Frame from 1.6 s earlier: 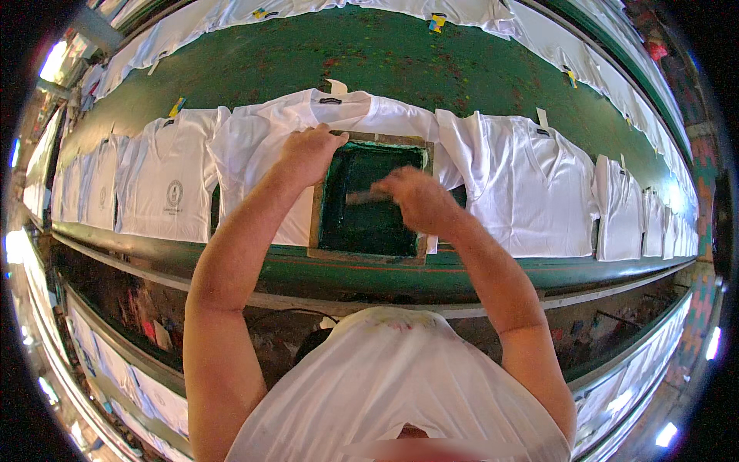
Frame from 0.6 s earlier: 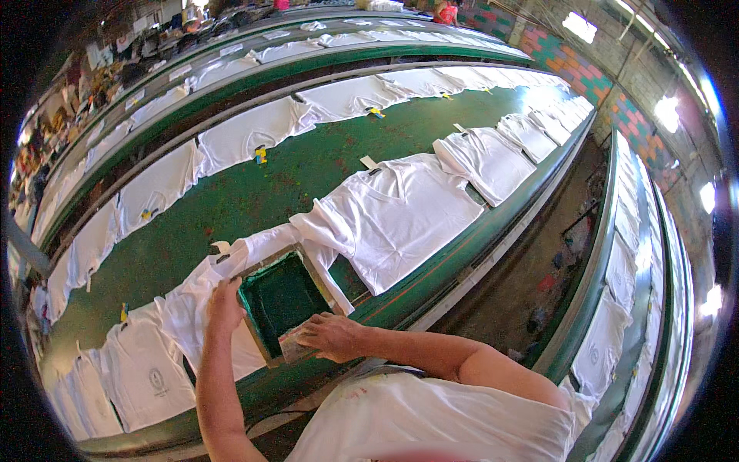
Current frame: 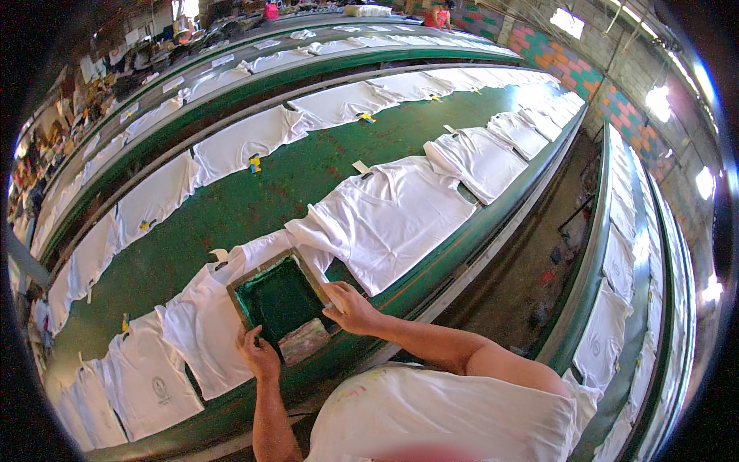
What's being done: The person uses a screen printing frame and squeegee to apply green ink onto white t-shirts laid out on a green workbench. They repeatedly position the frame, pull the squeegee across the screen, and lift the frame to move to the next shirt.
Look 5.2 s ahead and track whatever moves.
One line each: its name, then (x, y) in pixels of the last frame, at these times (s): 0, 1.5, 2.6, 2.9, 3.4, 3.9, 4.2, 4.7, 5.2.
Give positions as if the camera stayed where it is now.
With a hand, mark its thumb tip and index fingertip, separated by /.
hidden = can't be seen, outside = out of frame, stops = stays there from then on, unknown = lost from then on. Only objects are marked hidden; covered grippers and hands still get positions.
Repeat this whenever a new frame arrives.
wooden screen printing frame with green ink: (283, 303) (443, 217) (424, 219) (422, 222) (427, 214) (429, 216) (428, 217) (422, 218) (421, 220)
paint-stained squeegee: (304, 341) (468, 244) (452, 244) (453, 234) (448, 229) (418, 190) (430, 209) (447, 230) (414, 193)
left hand: (258, 342)/(257, 328) (429, 245)/(429, 234) (412, 249)/(410, 243) (410, 250)/(407, 244) (408, 238)/(401, 227) (408, 236)/(402, 230) (406, 239)/(400, 231) (402, 240)/(395, 230) (399, 242)/(391, 229)
right hand: (325, 311)/(322, 286) (477, 217)/(471, 206) (458, 217)/(452, 205) (469, 235)/(458, 222) (459, 227)/(448, 227) (426, 189)/(413, 188) (442, 210)/(426, 208) (457, 227)/(445, 229) (421, 195)/(406, 194)

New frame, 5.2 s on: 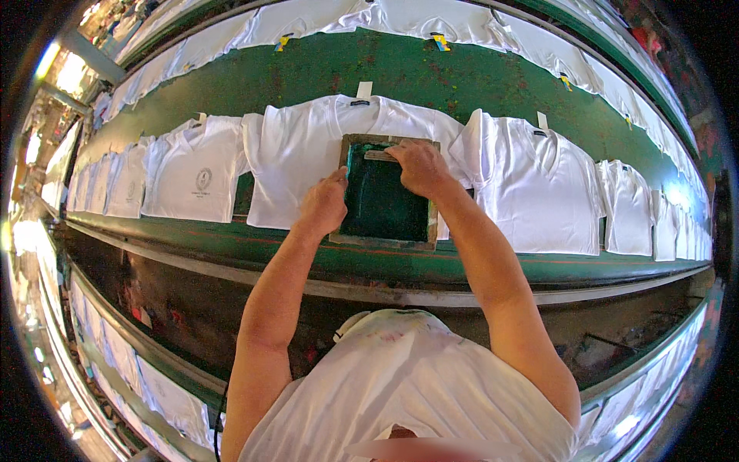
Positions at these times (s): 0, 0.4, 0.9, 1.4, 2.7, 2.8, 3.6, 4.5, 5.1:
wooden screen printing frame with green ink: (388, 192) (391, 190) (392, 191) (396, 192) (557, 217) stops
paint-stained squeegee: (389, 156) (384, 213) (382, 235) (391, 247) (561, 259) (561, 259) (568, 253) (588, 216) (575, 193)
left hand: (336, 196)/(343, 176) (342, 195)/(346, 181) (348, 198)/(348, 180) (348, 203)/(353, 192) (530, 230)/(533, 221) (530, 229)/(533, 220) (530, 222)/(527, 199) (538, 180)/(543, 171) (536, 182)/(546, 167)
right hand: (407, 166)/(390, 151) (403, 225)/(386, 208) (397, 248)/(392, 222) (438, 225)/(449, 203) (580, 243)/(583, 231) (580, 242)/(583, 230) (586, 252)/(593, 234) (587, 225)/(590, 221) (577, 201)/(576, 193)

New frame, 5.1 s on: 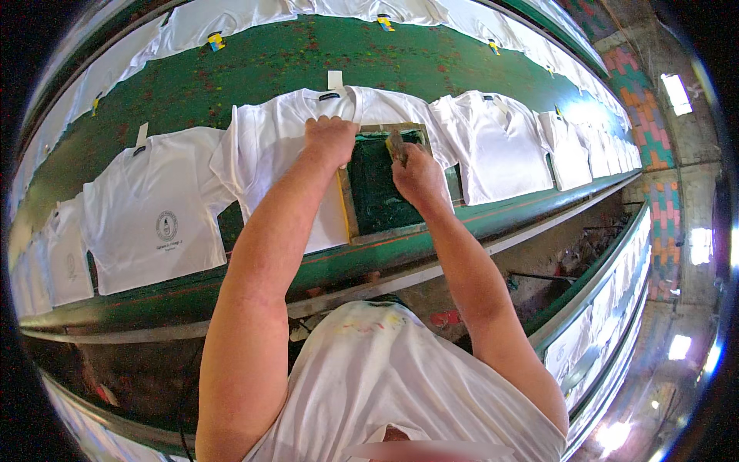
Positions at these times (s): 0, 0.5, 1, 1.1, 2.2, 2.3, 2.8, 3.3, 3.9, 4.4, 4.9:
wooden screen printing frame with green ink: (389, 182) (378, 182) (370, 183) (370, 183) (377, 182) (376, 183) (376, 178) (379, 176) (389, 179) (511, 177) (532, 177)
paint-stained squeegee: (397, 150) (392, 200) (375, 155) (374, 143) (382, 147) (383, 143) (393, 218) (397, 223) (396, 232) (513, 215) (536, 211)
left hand: (340, 154)/(354, 130) (327, 164)/(345, 129) (322, 163)/(337, 134) (319, 162)/(336, 133) (324, 158)/(345, 130) (324, 157)/(343, 129) (324, 152)/(336, 128) (339, 193)/(335, 175) (347, 202)/(352, 193) (489, 185)/(491, 177) (518, 188)/(521, 180)
right hand: (400, 159)/(401, 149) (403, 212)/(385, 196) (394, 160)/(377, 151) (392, 152)/(376, 141) (400, 149)/(384, 142) (398, 145)/(382, 136) (409, 224)/(388, 212) (420, 219)/(418, 199) (431, 197)/(430, 173) (534, 195)/(534, 181) (551, 194)/(549, 183)

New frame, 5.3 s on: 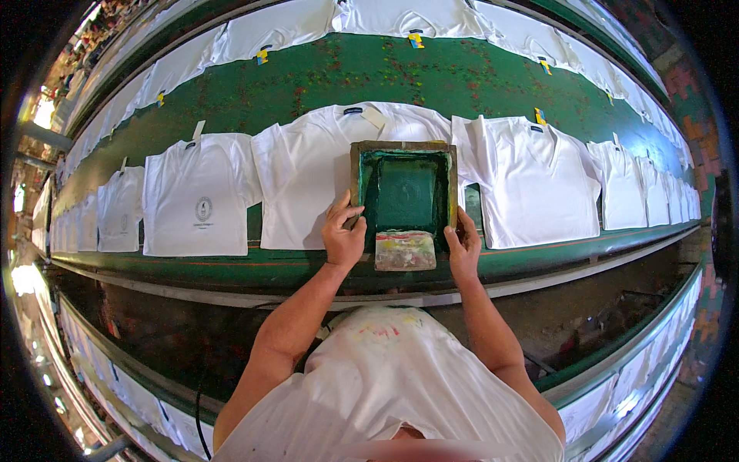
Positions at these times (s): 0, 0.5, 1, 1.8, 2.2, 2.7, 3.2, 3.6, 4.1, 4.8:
paint-stained squeegee: (405, 251) (405, 247) (405, 247) (402, 232) (406, 174) (403, 230) (403, 159) (402, 223) (406, 165) (401, 242)
left hand: (361, 219)/(361, 211) (362, 217)/(362, 210) (360, 218)/(358, 213) (358, 208)/(357, 193) (349, 210)/(359, 194) (344, 211)/(356, 193) (344, 213)/(357, 194) (349, 211)/(361, 193) (355, 208)/(363, 194) (354, 202)/(360, 189)
right hand: (447, 228)/(457, 208) (443, 227)/(455, 207) (442, 229)/(455, 205) (420, 244)/(404, 229) (423, 177)/(408, 167) (412, 244)/(397, 229) (421, 169)/(402, 153) (423, 233)/(400, 220) (427, 172)/(406, 158) (409, 258)/(395, 241)

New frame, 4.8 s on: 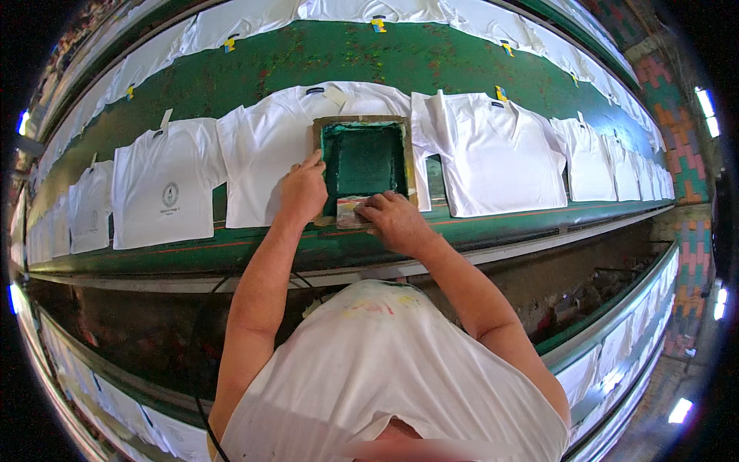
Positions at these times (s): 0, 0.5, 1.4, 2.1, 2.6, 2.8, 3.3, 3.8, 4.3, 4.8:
wooden screen printing frame with green ink: (364, 171) (350, 165) (359, 171) (392, 166) (537, 185) (551, 194) (526, 178) (523, 179) stops
paint-stained squeegee: (364, 211) (365, 212) (365, 212) (398, 219) (537, 223) (552, 231) (531, 216) (527, 216) (523, 217) (524, 209)
left hand: (317, 178)/(322, 166) (307, 173)/(306, 161) (314, 184)/(313, 164) (342, 184)/(338, 170) (511, 192)/(515, 173) (528, 202)/(535, 185) (502, 191)/(503, 181) (498, 190)/(500, 181) (495, 191)/(496, 185) (498, 188)/(496, 176)
right hand: (373, 229)/(359, 212) (472, 241)/(472, 224) (417, 203)/(420, 169) (441, 197)/(442, 166) (559, 208)/(557, 196) (572, 214)/(569, 203) (552, 195)/(550, 184) (549, 194)/(548, 181) (551, 195)/(552, 182) (550, 218)/(547, 202)

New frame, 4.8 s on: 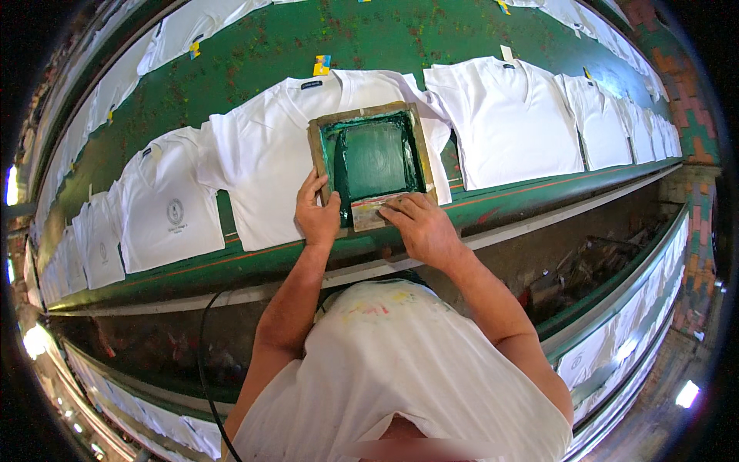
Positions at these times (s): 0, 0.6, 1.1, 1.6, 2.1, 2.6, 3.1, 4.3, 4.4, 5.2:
wooden screen printing frame with green ink: (373, 165) (375, 168) (375, 167) (368, 166) (369, 166) (373, 166) (372, 163) (502, 155) (513, 155) (540, 142)
paint-stained squeegee: (381, 211) (388, 147) (379, 158) (369, 188) (370, 174) (374, 124) (384, 203) (490, 205) (501, 205) (534, 186)
left hand: (335, 191)/(327, 178) (331, 191)/(331, 178) (327, 191)/(327, 174) (317, 192)/(320, 173) (320, 192)/(322, 177) (329, 184)/(323, 171) (332, 184)/(324, 169) (461, 172)/(458, 159) (476, 172)/(476, 158) (519, 156)/(521, 145)
right hand: (402, 229)/(385, 209) (404, 153)/(386, 144) (395, 172)/(372, 157) (398, 194)/(385, 187) (395, 183)/(372, 173) (396, 132)/(372, 122) (403, 213)/(377, 199) (535, 178)/(534, 159) (546, 179)/(544, 161) (566, 161)/(566, 147)

